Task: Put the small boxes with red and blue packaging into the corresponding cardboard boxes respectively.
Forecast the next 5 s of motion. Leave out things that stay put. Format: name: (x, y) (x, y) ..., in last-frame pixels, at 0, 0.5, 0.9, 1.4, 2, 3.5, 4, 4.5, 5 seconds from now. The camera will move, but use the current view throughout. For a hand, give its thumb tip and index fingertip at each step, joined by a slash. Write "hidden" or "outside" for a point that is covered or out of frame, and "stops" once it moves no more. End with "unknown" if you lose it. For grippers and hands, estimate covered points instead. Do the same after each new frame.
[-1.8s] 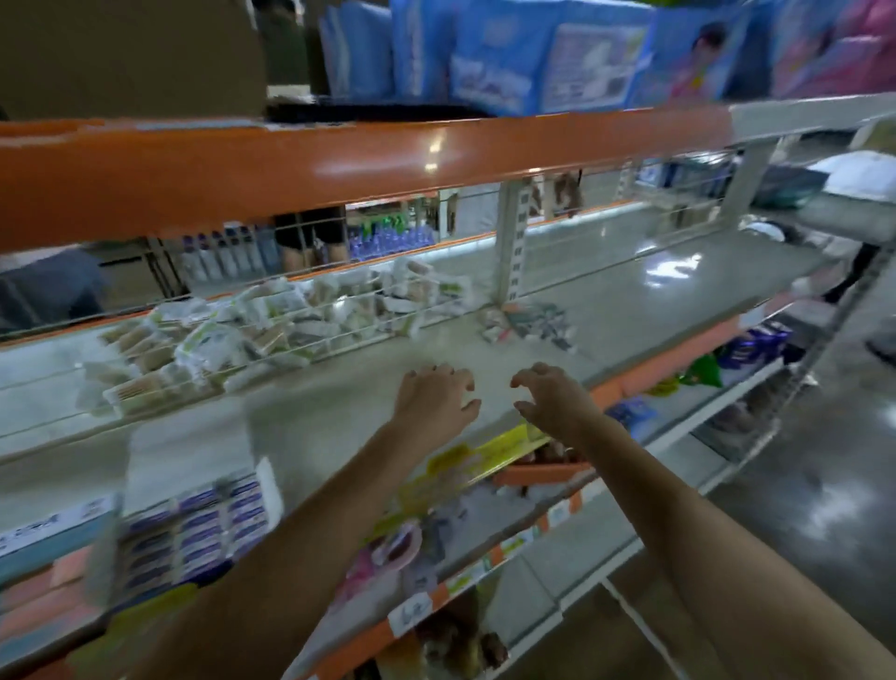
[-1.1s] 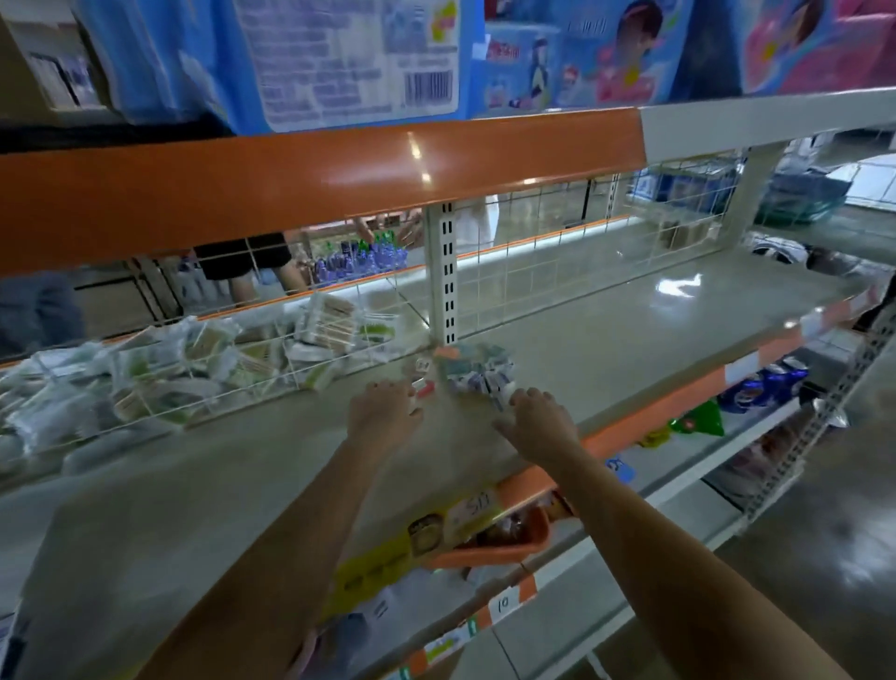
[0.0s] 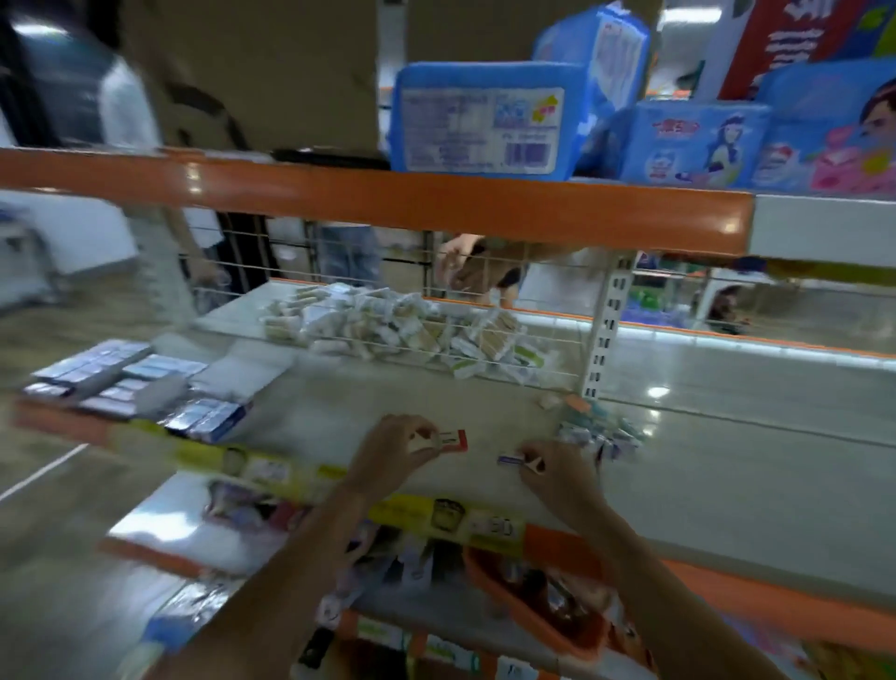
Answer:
small red and white box: (448, 440) (232, 483) (69, 487) (117, 395) (195, 348) (167, 353) (158, 350) (133, 341) (69, 368)
small blue and white box: (514, 460) (314, 473) (163, 459) (180, 390) (239, 377) (222, 383) (215, 382) (201, 378) (201, 378)
left hand: (440, 443)/(436, 429) (222, 492)/(223, 485) (53, 491)/(56, 484) (105, 402)/(108, 398) (184, 354)/(190, 341) (156, 352)/(169, 342) (146, 351)/(158, 339) (122, 344)/(132, 332) (57, 372)/(73, 358)
right hand: (521, 462)/(513, 457) (328, 476)/(324, 463) (178, 468)/(180, 453) (200, 395)/(204, 385) (259, 381)/(263, 373) (244, 382)/(255, 374) (242, 381)/(251, 380) (233, 373)/(247, 376) (111, 348)/(127, 348)

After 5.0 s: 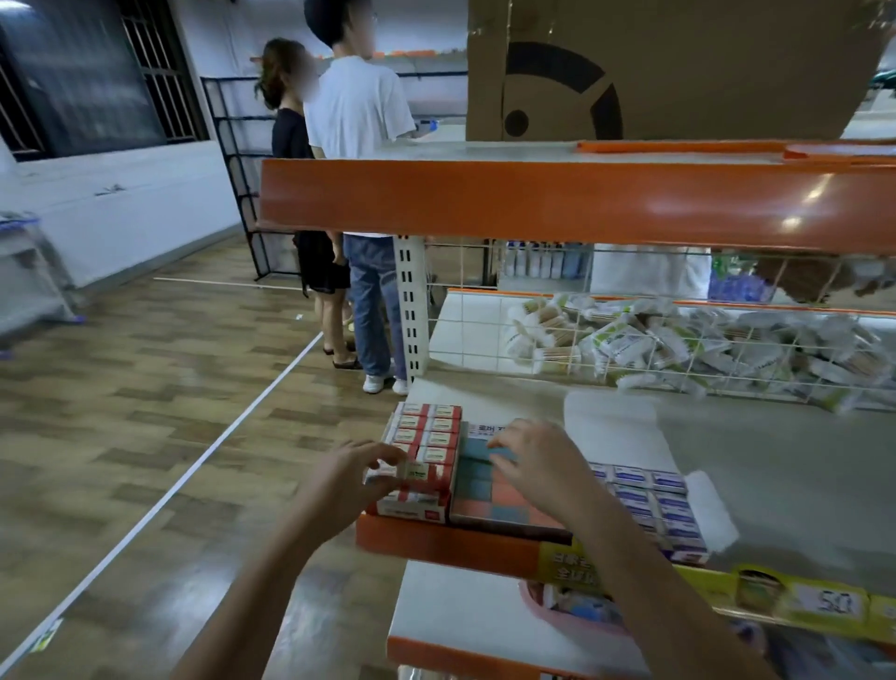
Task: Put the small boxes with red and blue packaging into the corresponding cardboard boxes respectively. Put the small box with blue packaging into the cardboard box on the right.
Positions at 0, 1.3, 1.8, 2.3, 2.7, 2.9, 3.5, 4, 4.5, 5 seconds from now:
left hand: (402, 481)/(408, 455) (467, 432)/(463, 432) (796, 457)/(781, 416) outside outside outside outside outside outside outside
right hand: (486, 442)/(482, 432) (482, 432)/(479, 417) (817, 462)/(826, 421) outside outside outside outside outside outside outside

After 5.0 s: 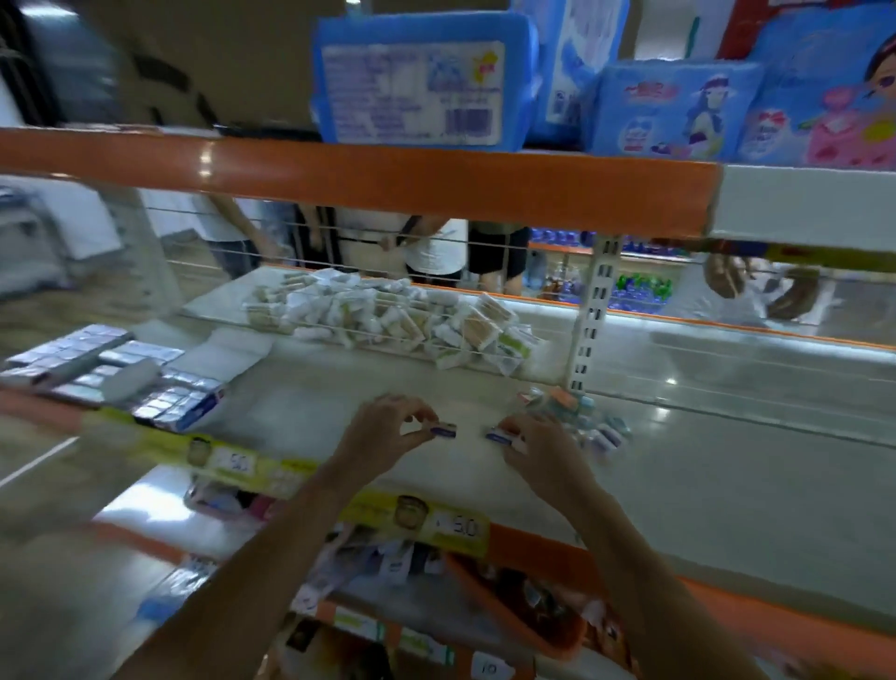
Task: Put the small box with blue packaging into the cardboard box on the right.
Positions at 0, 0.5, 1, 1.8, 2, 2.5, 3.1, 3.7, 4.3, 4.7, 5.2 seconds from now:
small blue and white box: (440, 430) (162, 445) (64, 408) (108, 362) (110, 359) (133, 359) (194, 374) hidden hidden hidden hidden
small blue and white box: (501, 437) (170, 440) (32, 398) (71, 349) (65, 346) (75, 342) (81, 342) (81, 342) hidden hidden hidden
left hand: (433, 430)/(433, 418) (151, 452)/(150, 437) (50, 408)/(54, 397) (100, 361)/(107, 352) (103, 358)/(112, 350) (129, 356)/(137, 349) (184, 375)/(198, 365) (173, 370)/(187, 365) (221, 382)/(253, 364) (371, 483)/(400, 456) (525, 439)/(534, 426)
right hand: (505, 438)/(500, 420) (245, 437)/(245, 420) (141, 403)/(151, 390) (164, 372)/(175, 365) (166, 372)/(174, 365) (185, 368)/(197, 362) (226, 382)/(241, 368) (205, 356)/(219, 344) (248, 391)/(276, 370) (398, 518)/(439, 484) (584, 524)/(606, 496)

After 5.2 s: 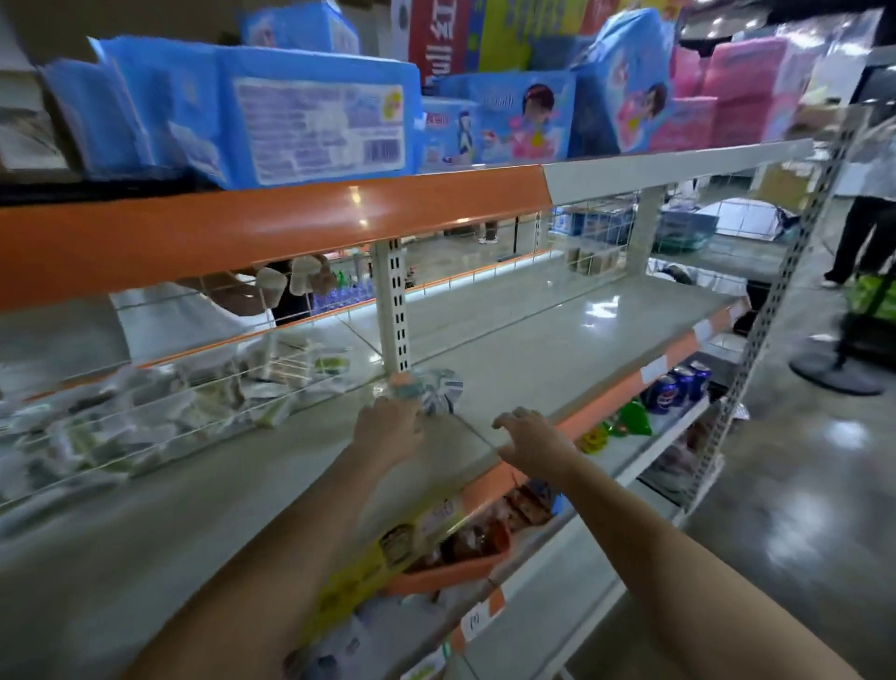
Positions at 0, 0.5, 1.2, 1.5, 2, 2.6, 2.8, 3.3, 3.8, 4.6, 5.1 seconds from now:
small light blue box: hidden (408, 395) (411, 398) (411, 395) (426, 376) (440, 372) (445, 370) (444, 368) (443, 366) (413, 397) (197, 626)
small light blue box: hidden (450, 374) (448, 376) (457, 365) (462, 363) (469, 360) (470, 362) (468, 354) (466, 360) (440, 386) (265, 552)
left hand: (419, 425)/(414, 413) (403, 398)/(413, 378) (405, 405)/(393, 396) (411, 401)/(399, 389) (424, 388)/(415, 370) (439, 389)/(439, 366) (441, 385)/(446, 359) (439, 366)/(439, 361) (451, 378)/(449, 361) (417, 412)/(409, 385) (207, 659)/(175, 619)
right hand: (500, 445)/(494, 420) (462, 380)/(463, 370) (443, 373)/(445, 372) (461, 366)/(449, 358) (470, 369)/(456, 356) (474, 354)/(469, 352) (473, 356)/(468, 352) (475, 351)/(466, 346) (472, 363)/(463, 352) (452, 396)/(437, 380) (286, 559)/(271, 537)

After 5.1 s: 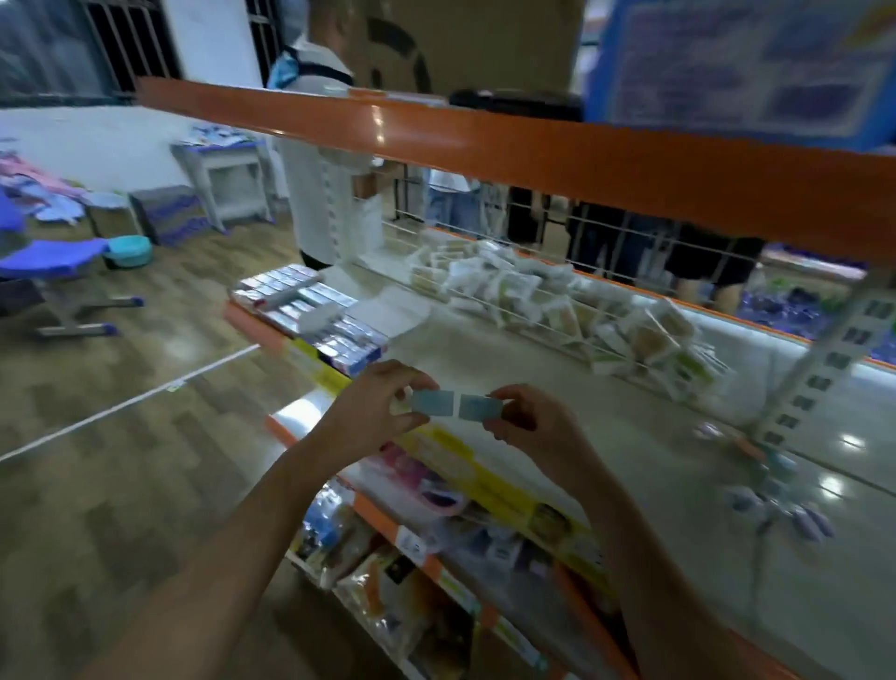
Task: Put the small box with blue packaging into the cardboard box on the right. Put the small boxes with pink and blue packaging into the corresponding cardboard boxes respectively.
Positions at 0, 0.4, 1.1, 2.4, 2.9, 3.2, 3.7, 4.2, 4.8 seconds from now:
small light blue box: (433, 402) (305, 359) (316, 309) (336, 323) (345, 327) hidden hidden hidden hidden
small light blue box: (480, 408) (305, 351) (296, 284) (307, 296) (311, 296) hidden hidden hidden hidden
small blue and white box: hidden hidden hidden hidden hidden hidden hidden (777, 501) (842, 533)
left hand: (423, 420)/(430, 388) (274, 360)/(282, 336) (281, 297)/(294, 283) (299, 298)/(314, 291) (306, 293)/(318, 292) (352, 291)/(371, 285) (497, 425)/(528, 410) (694, 490)/(707, 487) (755, 437)/(762, 436)
right hand: (486, 426)/(487, 403) (320, 365)/(317, 346) (303, 295)/(311, 284) (313, 296)/(324, 292) (318, 300)/(326, 296) (356, 295)/(375, 285) (512, 447)/(553, 432) (748, 598)/(788, 583) (840, 525)/(863, 533)

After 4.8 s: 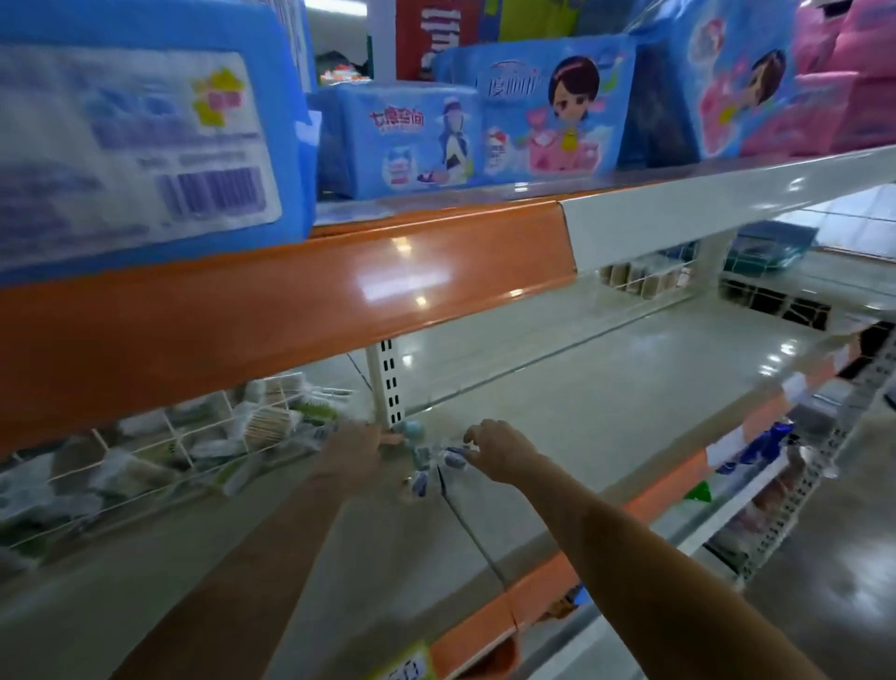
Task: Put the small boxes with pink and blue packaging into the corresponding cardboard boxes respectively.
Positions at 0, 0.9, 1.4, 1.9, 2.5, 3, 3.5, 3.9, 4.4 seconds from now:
small pink box: (391, 439) (399, 442) (353, 481) outside hidden outside outside outside outside
small blue and white box: (463, 449) (466, 429) (408, 442) outside outside outside outside outside outside
left hand: (382, 432)/(384, 424) (400, 453)/(394, 436) (350, 504)/(341, 474) outside unknown
right hand: (460, 446)/(468, 436) (467, 429)/(458, 421) (413, 451)/(396, 437) outside outside outside outside outside outside

